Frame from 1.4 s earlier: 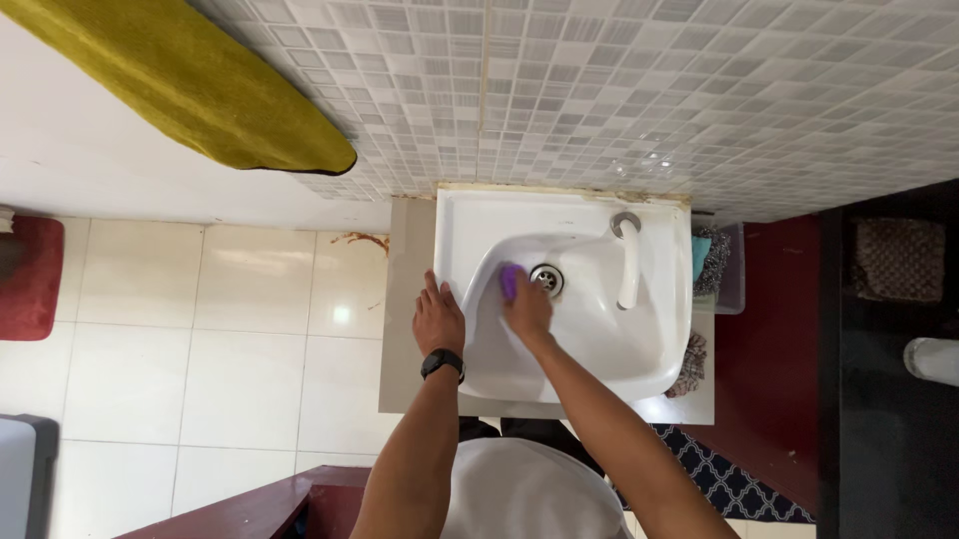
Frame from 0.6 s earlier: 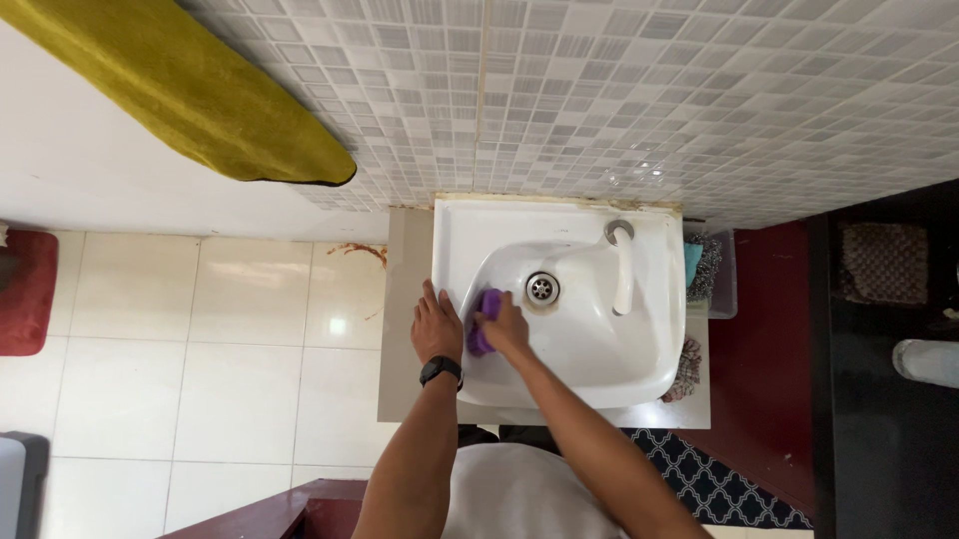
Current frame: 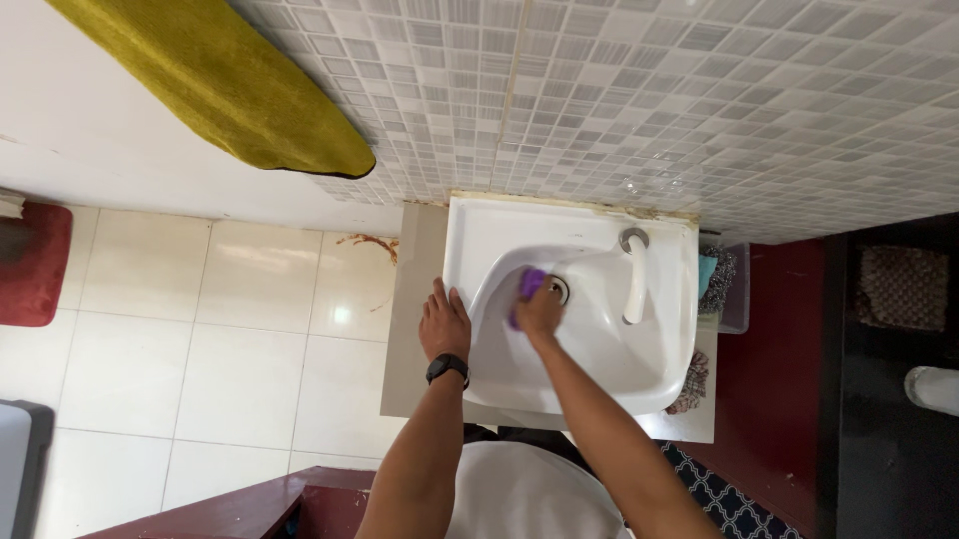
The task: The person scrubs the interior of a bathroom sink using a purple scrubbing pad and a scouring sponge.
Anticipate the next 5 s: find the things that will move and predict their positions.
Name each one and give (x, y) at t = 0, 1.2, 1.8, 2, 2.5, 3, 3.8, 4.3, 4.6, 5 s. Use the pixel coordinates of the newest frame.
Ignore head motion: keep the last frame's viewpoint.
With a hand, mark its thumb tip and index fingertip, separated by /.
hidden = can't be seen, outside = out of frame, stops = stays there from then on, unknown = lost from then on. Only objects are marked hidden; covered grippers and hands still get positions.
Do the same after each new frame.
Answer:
purple scrub brush: (526, 293) (501, 300) (535, 276) (504, 308) (510, 290) (495, 300) (491, 317) (575, 335) (511, 300) (498, 215)
right hand: (520, 295)/(546, 274) (506, 291)/(523, 282) (534, 276)/(540, 277) (503, 309)/(519, 294) (505, 288)/(526, 279) (495, 309)/(511, 286) (496, 335)/(497, 300) (578, 353)/(577, 328) (518, 316)/(515, 289) (503, 232)/(490, 207)

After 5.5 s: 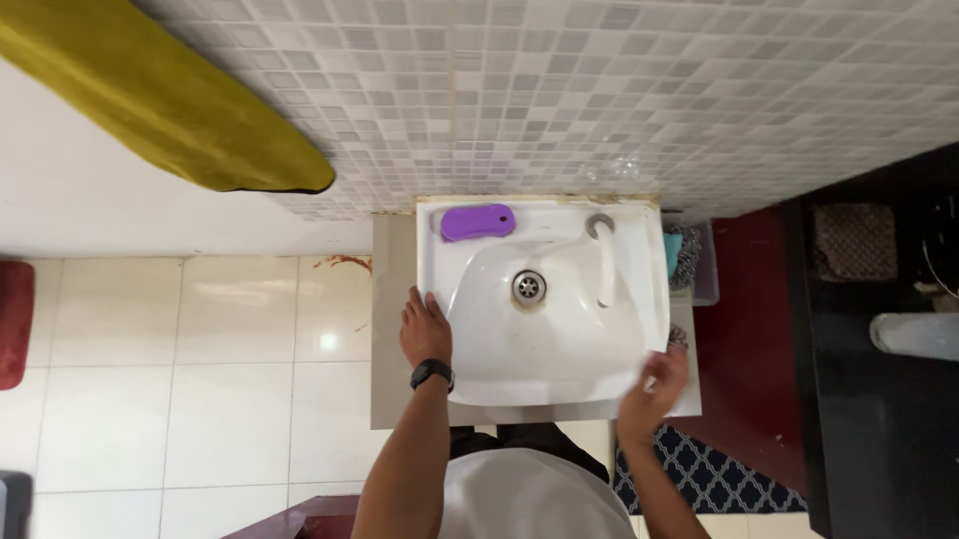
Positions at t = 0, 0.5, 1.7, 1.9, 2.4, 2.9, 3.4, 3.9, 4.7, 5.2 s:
gray-brown scouring cloth: (676, 341) (684, 350) (471, 322) (487, 348) (471, 317) (520, 275) (529, 309) (467, 302) (480, 297) (558, 258)
right hand: (644, 361)/(660, 349) (680, 346)/(688, 334) (478, 342)/(468, 317) (498, 365)/(475, 356) (470, 338)/(472, 305) (517, 302)/(516, 267) (537, 326)/(518, 305) (464, 298)/(468, 285) (484, 295)/(485, 286) (560, 243)/(563, 241)

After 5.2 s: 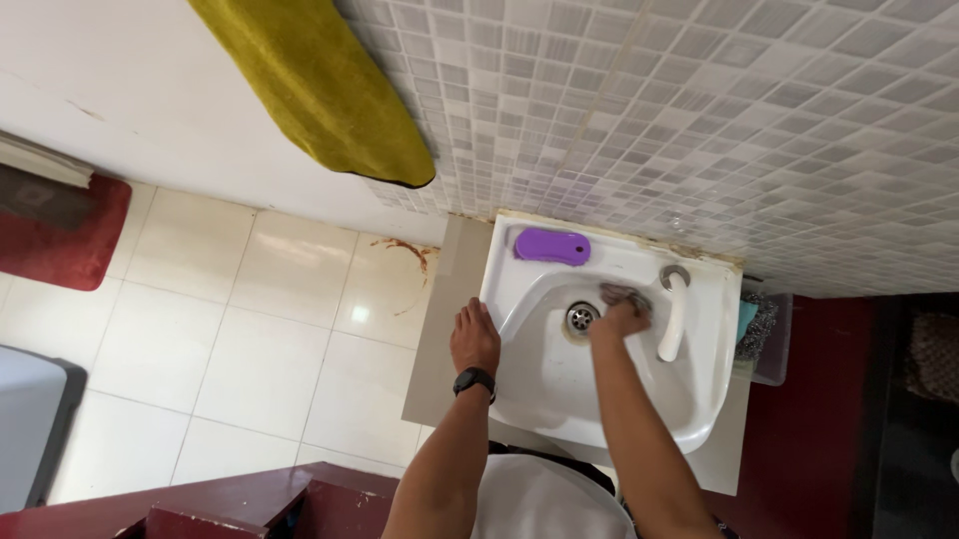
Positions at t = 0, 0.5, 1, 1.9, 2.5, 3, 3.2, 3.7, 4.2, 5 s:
gray-brown scouring cloth: (623, 301) (545, 340) (559, 306) (559, 365) (515, 385) (519, 389) (492, 404) (604, 394) (634, 407) (632, 416)
left hand: (485, 308)/(478, 303) (486, 307)/(478, 301) (484, 307)/(476, 303) (486, 307)/(480, 302) (481, 312)/(479, 295) (473, 312)/(473, 309) (470, 311)/(467, 311) (467, 321)/(468, 314) (468, 321)/(468, 318) (470, 321)/(467, 322)
right hand: (629, 286)/(633, 285) (561, 359)/(543, 340) (563, 325)/(559, 310) (572, 380)/(550, 365) (521, 395)/(514, 381) (525, 405)/(517, 381) (492, 420)/(483, 387) (591, 409)/(593, 402) (609, 426)/(610, 411) (630, 400)/(625, 403)

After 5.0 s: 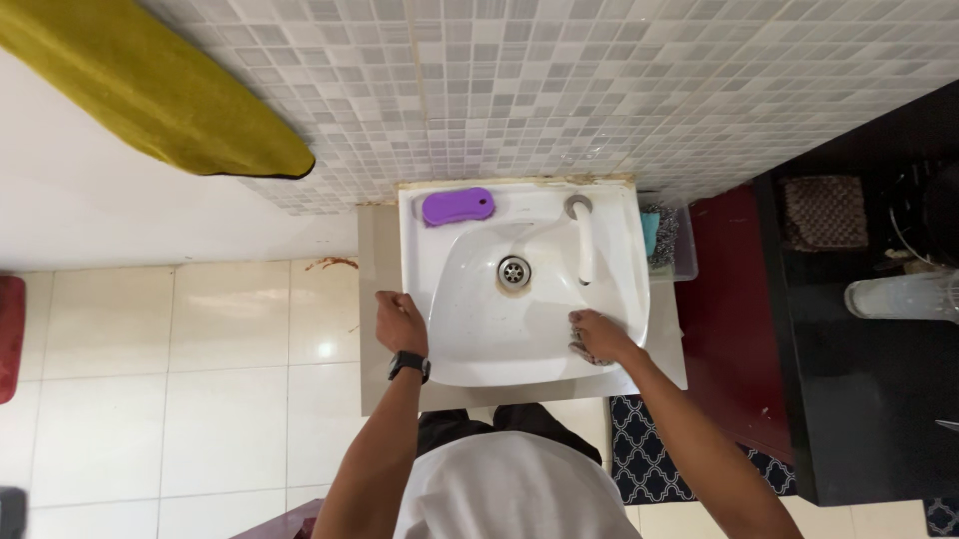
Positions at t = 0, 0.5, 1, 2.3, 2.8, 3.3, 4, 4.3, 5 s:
gray-brown scouring cloth: (581, 340) (497, 368) (519, 332) (556, 268) (470, 266) (503, 242) (560, 233) (493, 237) (535, 287)
left hand: (400, 297)/(399, 299) (435, 268)/(417, 243) (435, 264)/(404, 234) (420, 263)/(403, 233) stops
right hand: (575, 326)/(572, 331) (490, 361)/(480, 350) (510, 338)/(507, 320) (574, 302)/(555, 274) (474, 270)/(477, 256) (490, 240)/(520, 223) (554, 220)/(559, 216) (493, 241)/(502, 224) (533, 311)/(532, 284)

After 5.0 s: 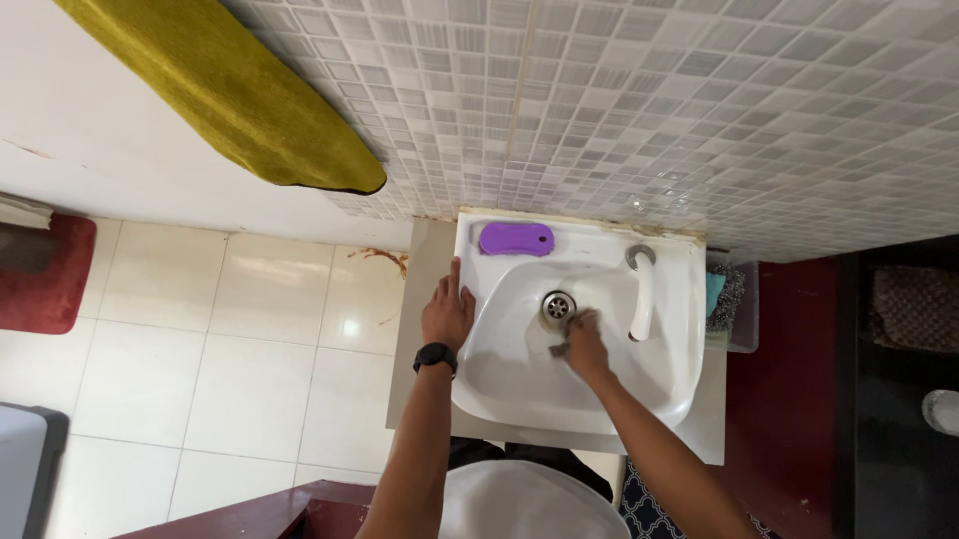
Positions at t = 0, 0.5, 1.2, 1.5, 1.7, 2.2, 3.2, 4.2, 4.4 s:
gray-brown scouring cloth: (574, 329) (603, 329) (608, 316) (521, 338) (514, 335) (550, 290) (483, 266) (588, 337) (504, 338)
right hand: (567, 353)/(571, 325) (579, 349)/(585, 326) (589, 343)/(590, 322) (508, 354)/(515, 325) (511, 357)/(506, 334) (521, 303)/(548, 273) (480, 297)/(476, 265) (565, 356)/(569, 322) (509, 366)/(507, 333)

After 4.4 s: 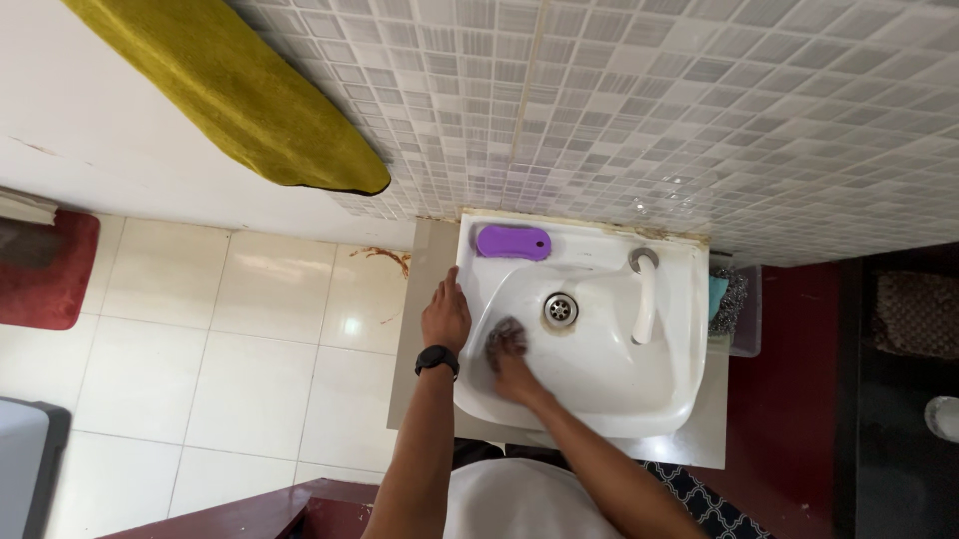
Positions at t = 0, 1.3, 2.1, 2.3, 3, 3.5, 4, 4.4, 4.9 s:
gray-brown scouring cloth: (505, 340) (627, 328) (605, 255) (570, 256) (643, 276) (637, 312) (690, 269) (681, 349) (682, 301)
right hand: (509, 369)/(507, 335) (622, 351)/(627, 321) (591, 265)/(599, 249) (561, 270)/(567, 247) (634, 283)/(650, 263) (637, 315)/(656, 300) (667, 286)/(679, 260) (652, 371)/(671, 342) (657, 326)/(668, 296)

